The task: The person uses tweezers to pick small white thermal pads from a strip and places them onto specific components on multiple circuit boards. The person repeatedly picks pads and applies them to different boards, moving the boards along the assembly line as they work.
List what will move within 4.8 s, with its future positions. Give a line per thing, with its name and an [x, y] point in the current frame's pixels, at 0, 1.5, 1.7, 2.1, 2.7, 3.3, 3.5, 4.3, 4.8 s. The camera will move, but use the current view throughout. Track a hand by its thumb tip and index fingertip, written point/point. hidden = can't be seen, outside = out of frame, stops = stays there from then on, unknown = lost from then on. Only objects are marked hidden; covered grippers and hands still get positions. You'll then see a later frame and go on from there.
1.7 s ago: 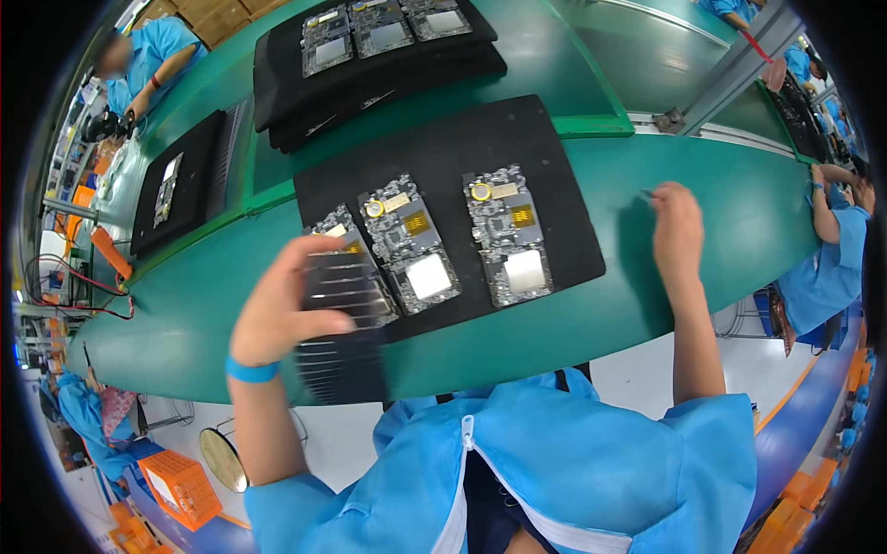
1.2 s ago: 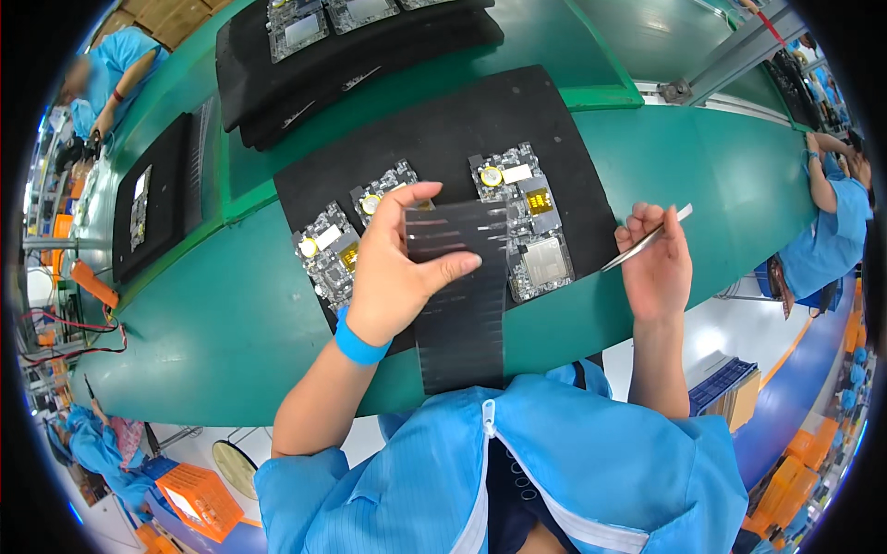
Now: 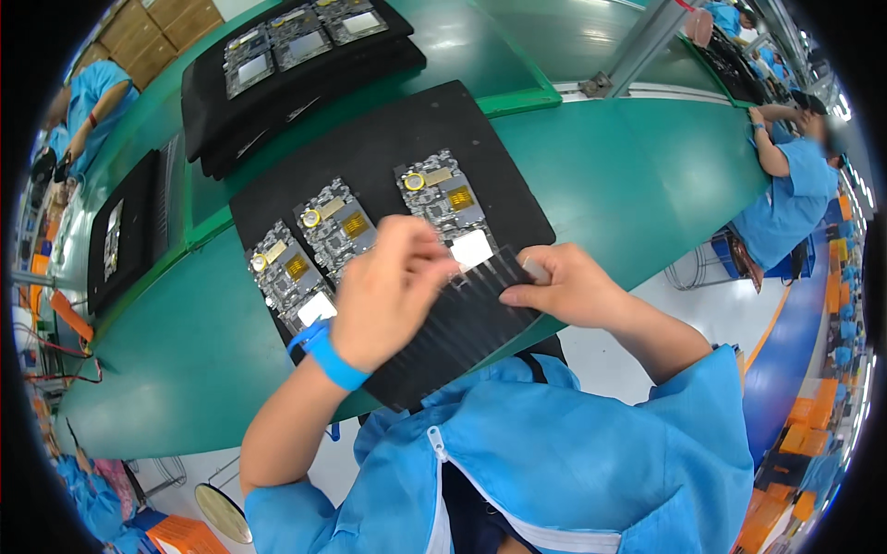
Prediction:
sheet of black adhesive strips: [450, 330] [442, 330] [431, 330] [437, 331] [450, 329] stops
metal tweezers: [532, 270] [524, 372] [573, 360] [471, 380] [489, 328] [512, 260] [507, 255] stops
left hand: [446, 266]/[432, 242] [389, 331]/[400, 309] [388, 331]/[399, 311] [388, 336]/[394, 316] [442, 379]/[455, 343] [490, 382]/[483, 334] [491, 383]/[485, 332] [500, 380]/[484, 355] [500, 379]/[486, 353]
right hand: [513, 310]/[514, 286] [482, 345]/[468, 333] [542, 331]/[515, 339] [467, 378]/[451, 343] [507, 369]/[496, 341] [511, 271]/[515, 273] [507, 271]/[512, 276] [512, 266]/[515, 276] [518, 268]/[521, 277]

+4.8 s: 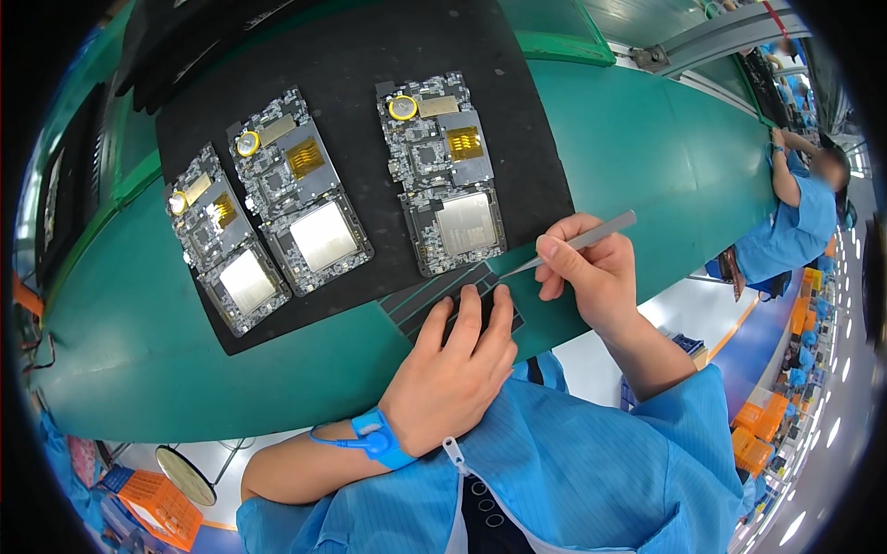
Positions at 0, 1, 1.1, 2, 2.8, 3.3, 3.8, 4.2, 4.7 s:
sheet of black adhesive strips: [446, 302] [454, 304] [456, 304] [468, 325] stops
metal tweezers: [568, 245] [572, 240] [580, 251] [544, 280] [393, 150] [386, 164] [391, 167] [394, 169] [403, 201]
left hand: [499, 370]/[486, 338] [506, 372]/[496, 337] [504, 379]/[502, 344] [438, 332]/[436, 326] [377, 316]/[347, 256] [379, 312]/[356, 262] [380, 311]/[358, 263] [367, 299]/[356, 264] [370, 320]/[354, 261]
right hand: [547, 239]/[545, 250] [567, 224]/[560, 238] [579, 236]/[569, 248] [534, 280]/[528, 273] [365, 146]/[368, 159] [362, 157]/[369, 170] [365, 162]/[372, 173] [361, 167]/[371, 176] [360, 213]/[369, 202]

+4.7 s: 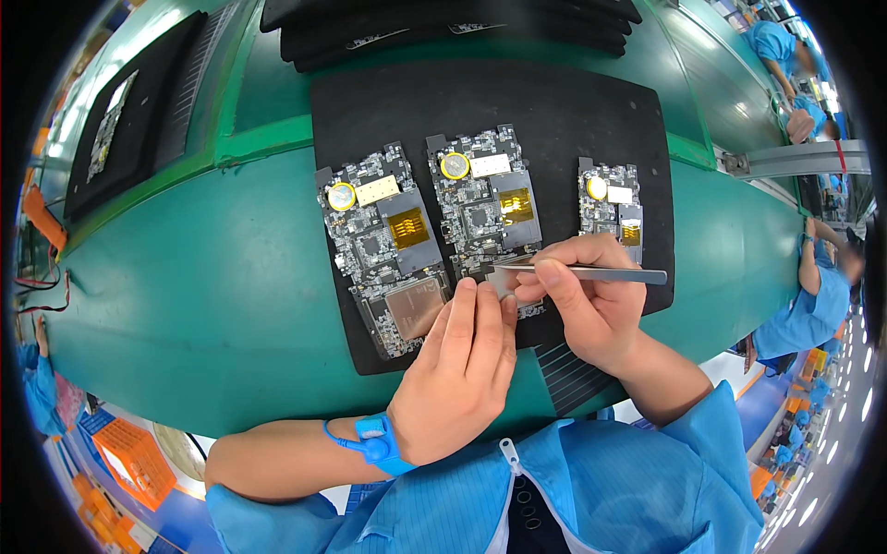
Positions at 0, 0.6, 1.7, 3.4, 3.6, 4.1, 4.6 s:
sheet of black adhesive strips: [574, 374] [574, 374] [585, 360] [568, 400] stops
metal tweezers: [582, 273] [624, 267] [658, 328] [482, 248] [484, 249] [485, 252] [494, 288]
left hand: [494, 356]/[503, 305] [498, 356]/[503, 304] [566, 423]/[585, 373] [450, 366]/[432, 332] [451, 365]/[433, 331] [445, 364]/[436, 331] [437, 378]/[429, 334]
right hand: [542, 271]/[546, 262] [604, 262]/[598, 258] [646, 323]/[644, 324] [453, 244]/[475, 236] [451, 249]/[476, 240] [449, 249]/[475, 243] [453, 286]/[478, 273]

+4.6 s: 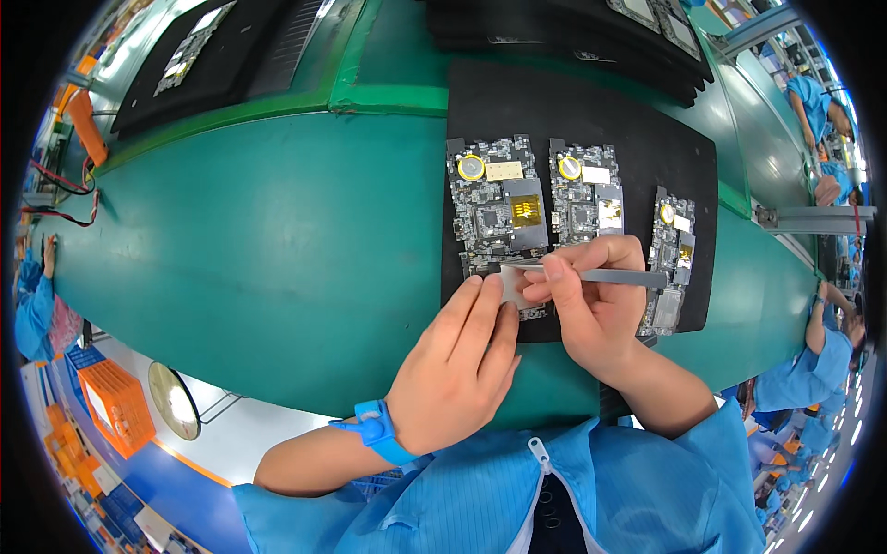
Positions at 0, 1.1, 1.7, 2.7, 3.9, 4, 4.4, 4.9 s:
metal tweezers: [585, 274] [744, 297] [561, 260] [763, 313] hidden hidden [744, 191] [737, 248]
black foam tray with three circuit boards: [585, 208] [585, 208] [585, 208] [718, 281] [764, 302] stops
stack of black foam trays with circuit boards: [575, 42] [575, 42] [575, 42] [575, 42] outside outside [599, 111] [580, 145]
left hand: [502, 358]/[509, 311] [499, 359]/[511, 308] [484, 333]/[483, 298] [696, 288]/[682, 274] outside outside [436, 115]/[422, 66] [428, 192]/[396, 115]
right hand: [550, 267]/[572, 259] [740, 277]/[732, 265] [520, 269]/[529, 256] [750, 310]/[751, 314] [640, 12]/[639, 37] [661, 22]/[647, 46] [732, 181]/[713, 200] [738, 238]/[726, 230]

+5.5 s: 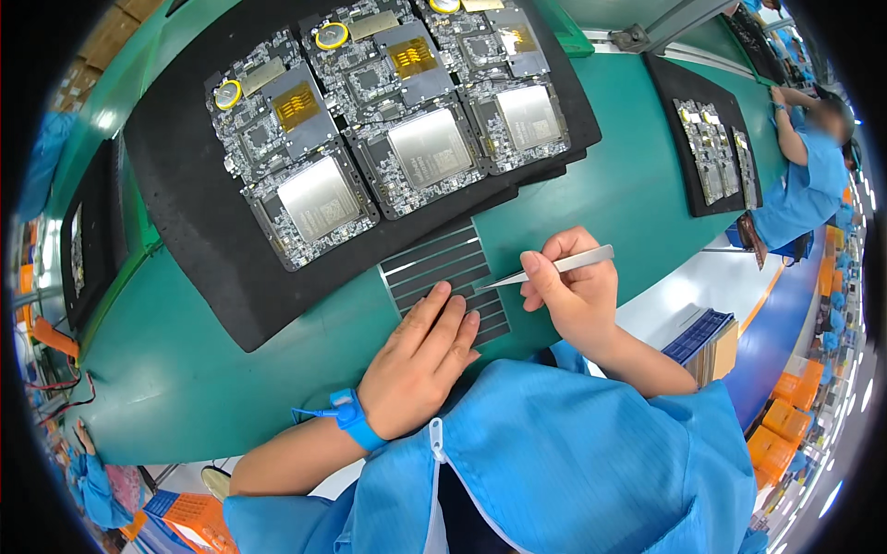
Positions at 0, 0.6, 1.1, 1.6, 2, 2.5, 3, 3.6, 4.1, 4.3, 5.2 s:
sheet of black adhesive strips: [443, 281] [443, 283] [445, 283] hidden hidden hidden hidden [484, 329] [484, 329] [444, 285] [450, 288]
metal tweezers: [549, 269] [548, 268] [595, 217] [579, 80] [577, 86] [578, 86] [576, 86] [572, 91] [615, 195] [535, 267] [545, 266]
left hand: [470, 357]/[477, 318] [468, 354]/[475, 320] [472, 356]/[474, 319] [504, 215]/[513, 162] [501, 209]/[514, 163] [506, 203]/[510, 158] [503, 208]/[506, 163] [495, 205]/[507, 163] [474, 265]/[493, 227] [447, 350]/[450, 323] [455, 349]/[454, 322]
right hand: [528, 257]/[541, 262] [525, 256]/[540, 261] [610, 191]/[610, 193] [579, 49]/[579, 67] [574, 56]/[578, 73] [575, 59]/[577, 73] [577, 61]/[574, 74] [567, 66]/[571, 79] [613, 183]/[620, 178] [512, 260]/[528, 259] [540, 259]/[555, 248]

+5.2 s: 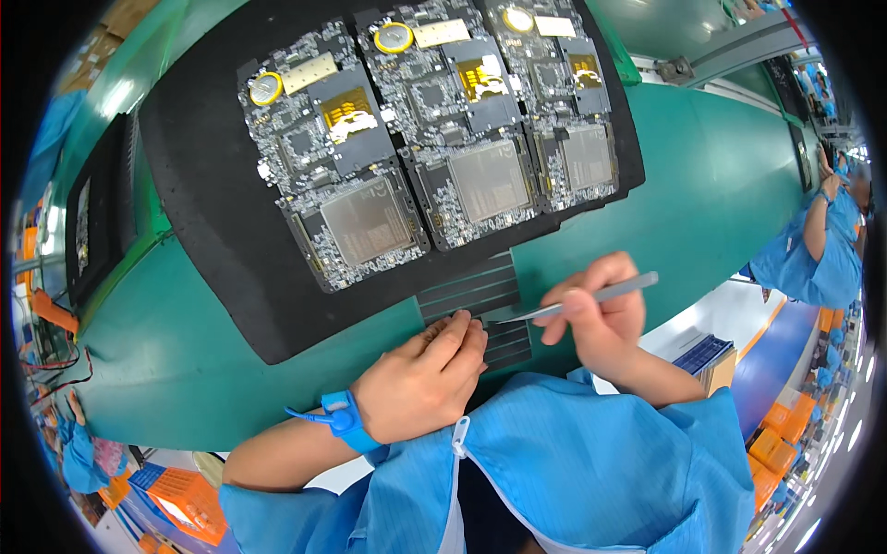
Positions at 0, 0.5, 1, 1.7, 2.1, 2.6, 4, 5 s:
sheet of black adhesive strips: [474, 307] [499, 318] [499, 318] [499, 318] [499, 318] [478, 307] [468, 332] [468, 332]
metal tweezers: [575, 301] [564, 119] [560, 118] [559, 122] [616, 226] [556, 299] [460, 138] [467, 147]
left hand: [472, 368]/[475, 342] [465, 258]/[472, 212] [465, 259]/[472, 217] [464, 250]/[466, 220] [452, 272]/[467, 233] [452, 374]/[460, 358] [417, 284]/[398, 252] [422, 285]/[403, 252]
right hand: [572, 294]/[587, 283] [555, 82]/[559, 98] [553, 87]/[559, 104] [540, 100]/[553, 109] [563, 212]/[605, 217] [534, 293]/[554, 288] [434, 110]/[466, 118] [442, 121]/[470, 127]

